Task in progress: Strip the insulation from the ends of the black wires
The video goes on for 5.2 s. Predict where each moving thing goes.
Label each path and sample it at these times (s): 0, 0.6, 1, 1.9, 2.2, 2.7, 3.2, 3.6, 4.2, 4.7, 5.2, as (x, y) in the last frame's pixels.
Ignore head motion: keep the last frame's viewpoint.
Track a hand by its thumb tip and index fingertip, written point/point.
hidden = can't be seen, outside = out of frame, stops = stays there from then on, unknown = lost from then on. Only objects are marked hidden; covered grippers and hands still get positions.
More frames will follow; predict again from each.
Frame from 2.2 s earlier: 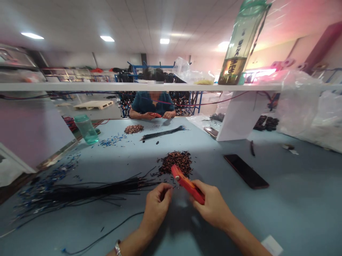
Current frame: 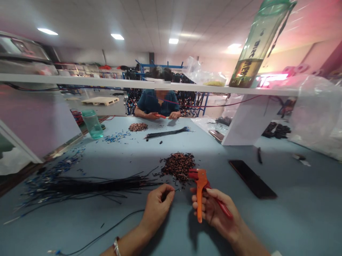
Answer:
orange and red wire stripper: (204, 188) (207, 192) (197, 202) (197, 203) (194, 205) (197, 206) (199, 209) stops
left hand: (175, 191)/(175, 197) (173, 191)/(173, 196) (174, 190)/(174, 196) (170, 189)/(168, 197) (172, 192)/(169, 200) (173, 193)/(172, 201) (173, 193)/(174, 198) (174, 194)/(176, 200) stops
right hand: (203, 191)/(194, 192) (207, 209)/(197, 196) (196, 211)/(191, 193) (201, 221)/(188, 212) (198, 227)/(188, 218) (202, 230)/(189, 217) (205, 232)/(192, 218) (205, 232)/(193, 218) (205, 237)/(196, 224) (205, 239)/(198, 228) (201, 237)/(200, 233)

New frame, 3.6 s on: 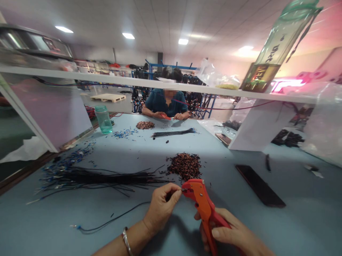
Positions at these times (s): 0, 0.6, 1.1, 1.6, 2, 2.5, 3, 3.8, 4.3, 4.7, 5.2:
orange and red wire stripper: (207, 208) (207, 211) (207, 212) (206, 210) (204, 209) (205, 205) (211, 201) (193, 209) (194, 211) (194, 208) (193, 200)
single black wire with blue terminal: (131, 208) (131, 208) (131, 209) (131, 207) (132, 208) (132, 208) (131, 208) (138, 208) (139, 208) (137, 209) (136, 209)
left hand: (181, 190)/(182, 197) (181, 191)/(183, 199) (181, 192)/(183, 200) (180, 191)/(183, 198) (180, 190)/(181, 196) (180, 189)/(181, 194) (179, 187)/(178, 194) (190, 199)/(186, 201) (196, 206)/(191, 209) (197, 206)/(192, 210) (189, 193)/(186, 203)
right hand: (212, 230)/(198, 216) (212, 235)/(202, 222) (212, 236)/(203, 226) (208, 234)/(205, 231) (202, 227)/(203, 226) (202, 224)/(203, 222) (210, 220)/(202, 218) (204, 215)/(195, 196) (203, 216)/(194, 197) (202, 211)/(194, 201) (199, 209)/(192, 203)

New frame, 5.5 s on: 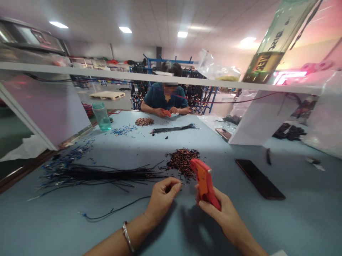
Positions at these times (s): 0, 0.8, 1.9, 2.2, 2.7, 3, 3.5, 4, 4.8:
orange and red wire stripper: (206, 188) (205, 197) (204, 203) (204, 204) (202, 203) (202, 203) (202, 201) (208, 195) (212, 195)
single black wire with blue terminal: (132, 203) (132, 202) (133, 202) (133, 200) (134, 195) stops
left hand: (182, 184)/(182, 189) (177, 180)/(178, 184) (178, 185)/(181, 190) (178, 186)/(181, 189) (177, 185)/(181, 189) (177, 184)/(181, 187) (177, 183)/(180, 186) stops
right hand: (198, 199)/(195, 193) (209, 218)/(195, 210) (205, 222)/(199, 218) (205, 221)/(201, 218) (201, 218)/(202, 221) (199, 217)/(201, 220) (197, 214)/(200, 222) (205, 207)/(200, 209) (208, 210)/(199, 203)

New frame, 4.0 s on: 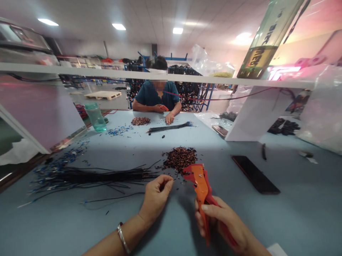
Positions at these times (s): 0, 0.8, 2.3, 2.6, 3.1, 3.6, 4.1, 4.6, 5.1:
orange and red wire stripper: (204, 194) (208, 194) (228, 183) stops
single black wire with blue terminal: (129, 194) (129, 197) (132, 195) (132, 194) (134, 194) (134, 193) (138, 189) (141, 187) (142, 185)
left hand: (173, 181)/(174, 185) (172, 180)/(173, 185) (178, 189)/(181, 191) (175, 184)/(177, 187) (178, 190)/(181, 193) (179, 193)/(182, 198) (180, 193)/(183, 198) (178, 191)/(181, 197) (180, 192)/(184, 195)
right hand: (200, 206)/(197, 208) (204, 209)/(195, 202) (192, 211)/(184, 214) (195, 213)/(182, 211) (195, 197)/(189, 197) (185, 191)/(183, 196) (189, 190)/(190, 199) (197, 184)/(195, 189) (192, 192)/(188, 197)

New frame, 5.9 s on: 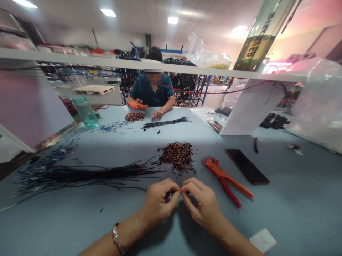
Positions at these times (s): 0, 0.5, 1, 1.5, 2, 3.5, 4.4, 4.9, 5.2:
orange and red wire stripper: (221, 176) (221, 176) (221, 174) (227, 172) (190, 190) (192, 192) (182, 190) stops
single black wire with blue terminal: (136, 187) (138, 187) (135, 186) (134, 187) (123, 190) (125, 188) (129, 192) stops
left hand: (176, 192)/(179, 198) (176, 189)/(181, 192) (173, 183)/(176, 186) (173, 183)/(176, 186) (162, 171)/(164, 175) (168, 179)/(171, 181) (177, 181)/(171, 188) (180, 186)/(174, 192) (181, 187)/(178, 190)
right hand: (185, 192)/(181, 198) (187, 188)/(183, 194) (219, 183)/(223, 172) (224, 176)/(224, 175) (200, 206)/(184, 192) (199, 210)/(186, 198) (193, 206)/(181, 183) (193, 204)/(181, 182) (192, 203)/(180, 182)

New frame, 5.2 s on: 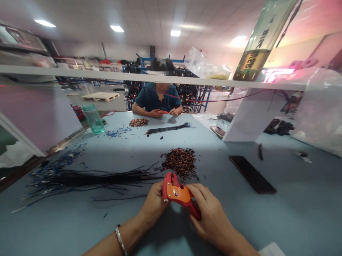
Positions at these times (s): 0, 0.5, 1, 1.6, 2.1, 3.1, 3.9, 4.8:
orange and red wire stripper: (185, 197) (184, 196) (184, 194) (185, 192) (196, 186) (214, 176) (214, 178) (196, 197)
single black wire with blue terminal: (133, 197) (132, 198) (132, 199) (132, 199) (128, 206) (127, 205) (126, 205) (127, 192)
left hand: (184, 194)/(181, 196) (182, 193)/(181, 197) (183, 190)/(177, 199) (183, 186)/(177, 196) (177, 184)/(177, 188) (177, 186)/(178, 191) (174, 185)/(175, 186) (171, 182)/(173, 187)
right hand: (196, 211)/(183, 188) (193, 205)/(183, 190) (194, 205)/(184, 193) (192, 204)/(184, 195) (193, 199)/(190, 195) (216, 181)/(208, 174) (211, 202)/(201, 180) (201, 217)/(190, 205)

